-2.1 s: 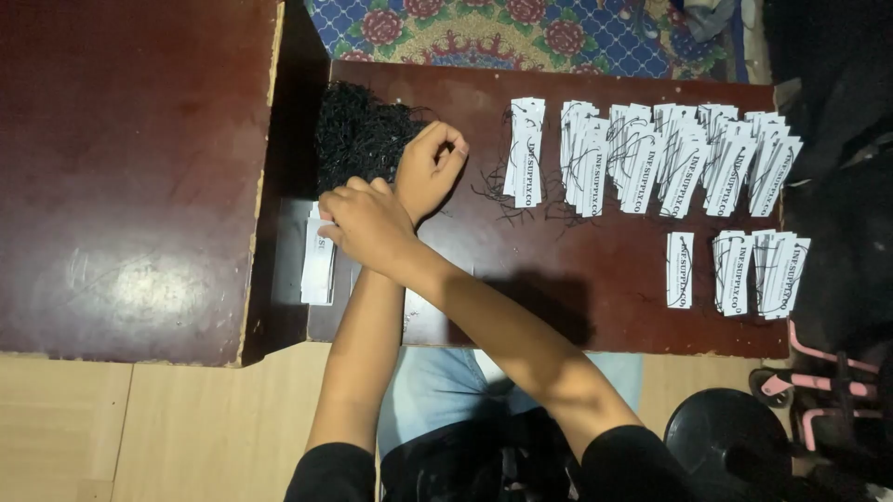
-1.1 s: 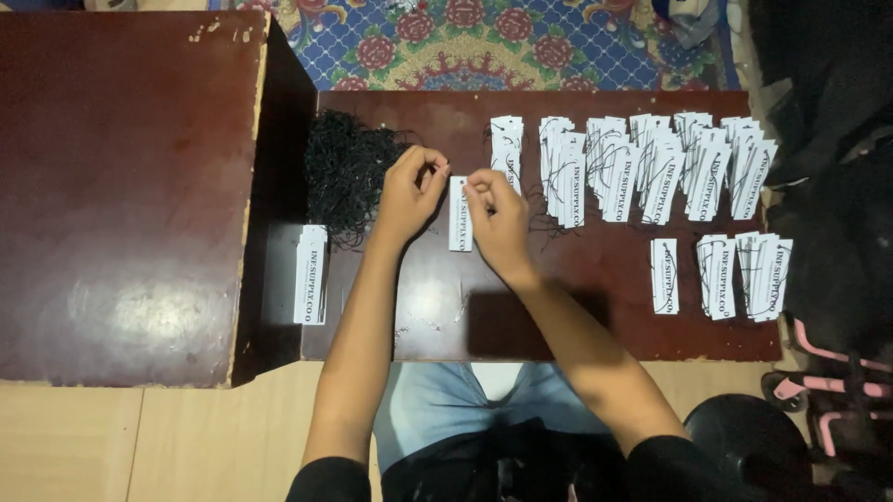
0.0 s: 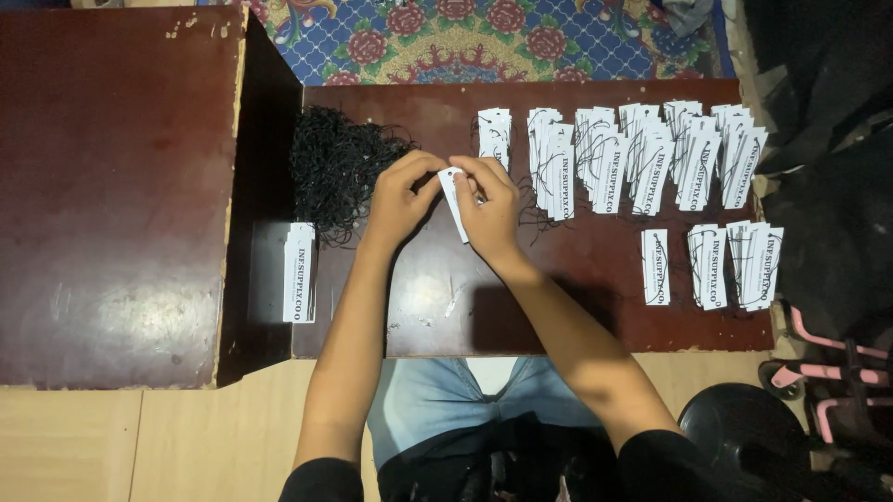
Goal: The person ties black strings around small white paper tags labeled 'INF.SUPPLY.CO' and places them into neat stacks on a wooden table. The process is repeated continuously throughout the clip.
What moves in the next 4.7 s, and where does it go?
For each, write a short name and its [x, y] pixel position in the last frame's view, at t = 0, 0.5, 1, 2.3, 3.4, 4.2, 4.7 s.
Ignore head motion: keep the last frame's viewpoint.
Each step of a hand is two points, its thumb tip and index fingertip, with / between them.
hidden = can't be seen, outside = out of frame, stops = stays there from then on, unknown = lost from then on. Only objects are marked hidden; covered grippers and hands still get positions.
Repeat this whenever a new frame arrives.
white paper tag: [456, 204] [460, 203] [455, 202] [444, 194] [418, 155] [429, 170] [443, 170]
black string: hidden hidden [454, 173] [445, 176] [419, 180] [432, 202] [446, 199]
left hand: [448, 174]/[452, 169] [448, 176]/[455, 169] [444, 171]/[448, 170] [439, 163]/[449, 165] [389, 136]/[393, 123] [416, 148]/[410, 138] [429, 158]/[425, 149]
right hand: [461, 175]/[451, 159] [465, 171]/[460, 162] [457, 174]/[452, 165] [451, 188]/[451, 196] [426, 231]/[436, 241] [454, 181]/[454, 162] [458, 174]/[452, 167]

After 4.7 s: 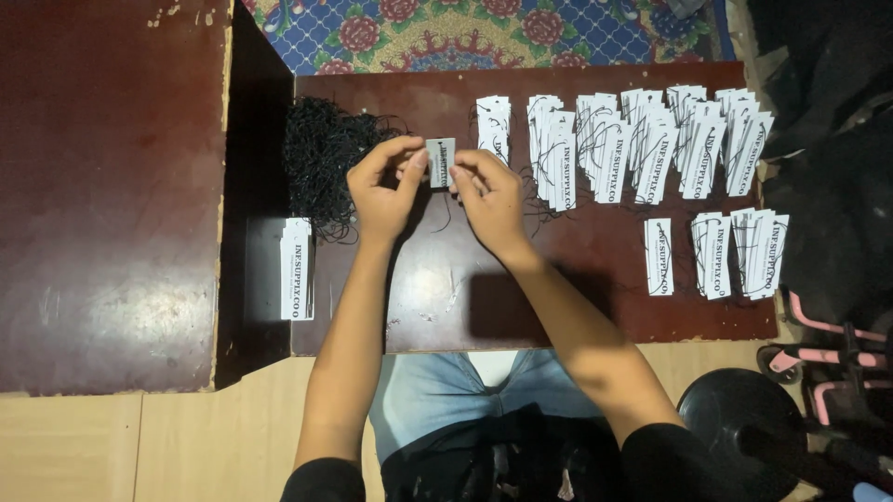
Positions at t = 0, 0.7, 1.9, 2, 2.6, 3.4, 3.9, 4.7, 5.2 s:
white paper tag: [441, 163] [490, 153] [660, 244] [659, 244] [659, 247] [656, 246] [657, 247] [655, 254] [655, 254]
black string: [444, 192] [480, 181] hidden hidden hidden hidden hidden hidden hidden
left hand: [426, 151]/[422, 142] [420, 142]/[424, 142] [429, 146]/[434, 144] [429, 144]/[434, 145] [430, 146]/[435, 146] [431, 146]/[436, 146] [431, 147]/[435, 146] [405, 148]/[408, 138] [398, 147]/[404, 135]
right hand: [456, 167]/[450, 160] [504, 164]/[495, 151] [677, 260]/[680, 246] [678, 259]/[682, 246] [653, 252]/[676, 246] [646, 251]/[672, 241] [641, 240]/[674, 229] [414, 238]/[415, 236] [398, 227]/[411, 239]

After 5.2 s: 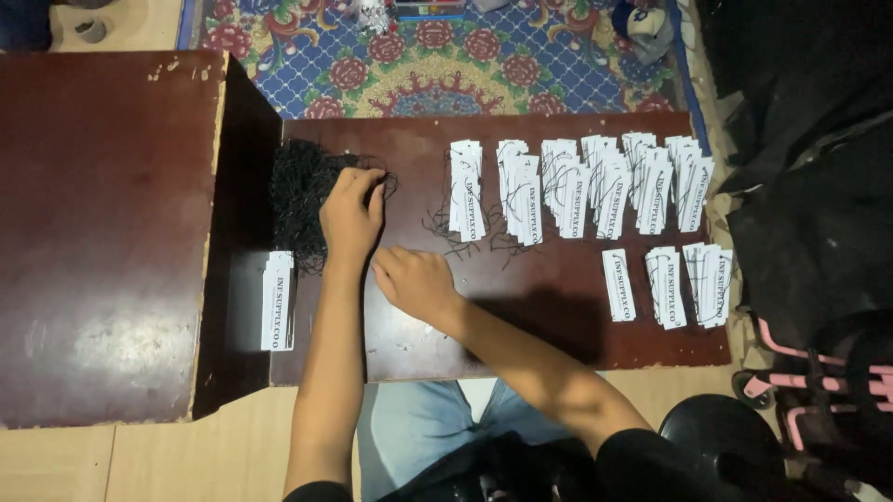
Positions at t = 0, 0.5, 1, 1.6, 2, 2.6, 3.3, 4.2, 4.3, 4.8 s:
left hand: [379, 187]/[384, 176] [382, 183]/[389, 174] [383, 188]/[383, 179] [393, 193]/[391, 183] [394, 203]/[389, 175] [396, 197]/[404, 190] [350, 171]/[353, 186] [299, 171]/[301, 173] [291, 172]/[294, 167] [391, 184]/[389, 172]
right hand: [377, 261]/[389, 273] [380, 246]/[383, 249] [401, 225]/[399, 217] [404, 207]/[405, 197] [397, 209]/[399, 199] [416, 198]/[409, 196] [471, 186]/[461, 198] [443, 200]/[443, 216] [431, 205]/[432, 220] [377, 234]/[382, 232]

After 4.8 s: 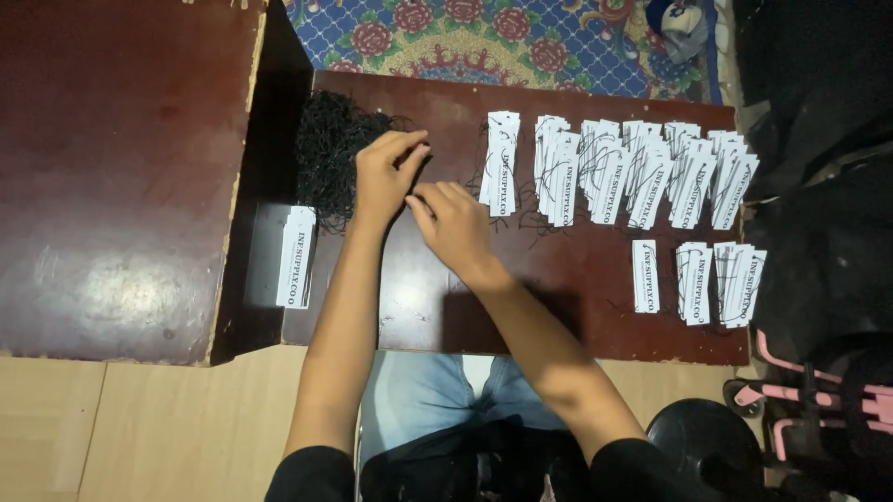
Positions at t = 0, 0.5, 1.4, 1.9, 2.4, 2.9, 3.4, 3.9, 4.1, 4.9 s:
white paper tag: [294, 259] [294, 259] [370, 188] [447, 182] stops
left hand: [428, 147]/[429, 134] [432, 146]/[433, 142] [427, 146]/[430, 138] [428, 140]/[432, 134] [436, 150]/[434, 148] [439, 150]/[443, 145] [444, 154]/[448, 147] stops
right hand: [411, 197]/[416, 195] [298, 250]/[309, 213] [379, 171]/[377, 148] [452, 164]/[462, 145] [449, 168]/[454, 146] [451, 166]/[455, 146] [453, 164]/[451, 147] stops

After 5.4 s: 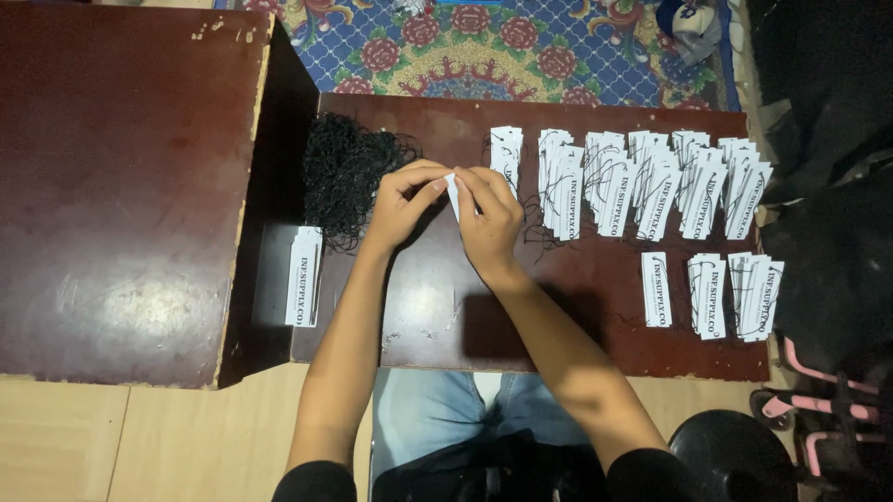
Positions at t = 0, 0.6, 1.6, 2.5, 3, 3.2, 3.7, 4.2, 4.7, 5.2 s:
white paper tag: [456, 202] [461, 206] [438, 177] [423, 170] [426, 170] [429, 175] [436, 179] [433, 177] [411, 169] [414, 168]
black string: hidden [463, 179] [441, 180] [425, 178] [428, 183] [430, 186] [439, 185] [438, 185] [424, 182] [424, 182]
left hand: [447, 178]/[458, 175] [459, 191]/[461, 173] [428, 157]/[424, 148] [403, 149]/[404, 146] [414, 153]/[411, 149] [421, 156]/[417, 150] [433, 164]/[427, 159] [423, 165]/[417, 161] [395, 151]/[391, 149] [400, 149]/[392, 148]
right hand: [460, 177]/[453, 170] [475, 172]/[468, 167] [450, 207]/[440, 208] [432, 207]/[428, 214] [440, 205]/[433, 204] [434, 195]/[443, 192] [443, 189]/[449, 192] [446, 187]/[453, 181] [443, 191]/[444, 192] [440, 196]/[441, 191]

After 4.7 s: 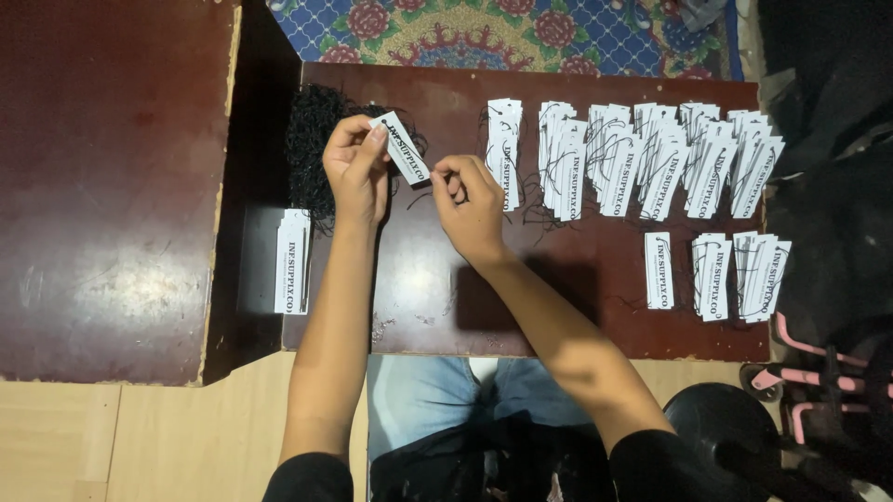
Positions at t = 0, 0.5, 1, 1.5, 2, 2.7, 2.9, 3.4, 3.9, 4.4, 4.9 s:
white paper tag: [402, 148] [405, 147] [420, 151] [427, 149] [419, 145] [421, 148] [418, 146] [409, 142] [417, 144] [423, 139] [528, 176]
black string: [416, 162] [416, 162] [427, 163] [436, 163] [431, 161] [423, 151] [419, 149] [409, 144] [417, 144] [423, 142] [528, 178]
left hand: [384, 129]/[379, 126] [389, 126]/[380, 125] [408, 137]/[402, 133] [446, 160]/[434, 152] [431, 148]/[421, 142] [428, 152]/[420, 148] [423, 149]/[415, 144] [419, 143]/[410, 138] [422, 147]/[412, 142] [391, 142]/[426, 140] [391, 125]/[421, 133]
right hand: [436, 172]/[438, 172] [433, 176]/[434, 172] [444, 174]/[439, 169] [449, 171]/[447, 173] [441, 169]/[450, 167] [428, 176]/[437, 158] [423, 179]/[434, 149] [418, 179]/[425, 156] [426, 177]/[426, 160] [436, 172]/[437, 158] [527, 217]/[541, 202]

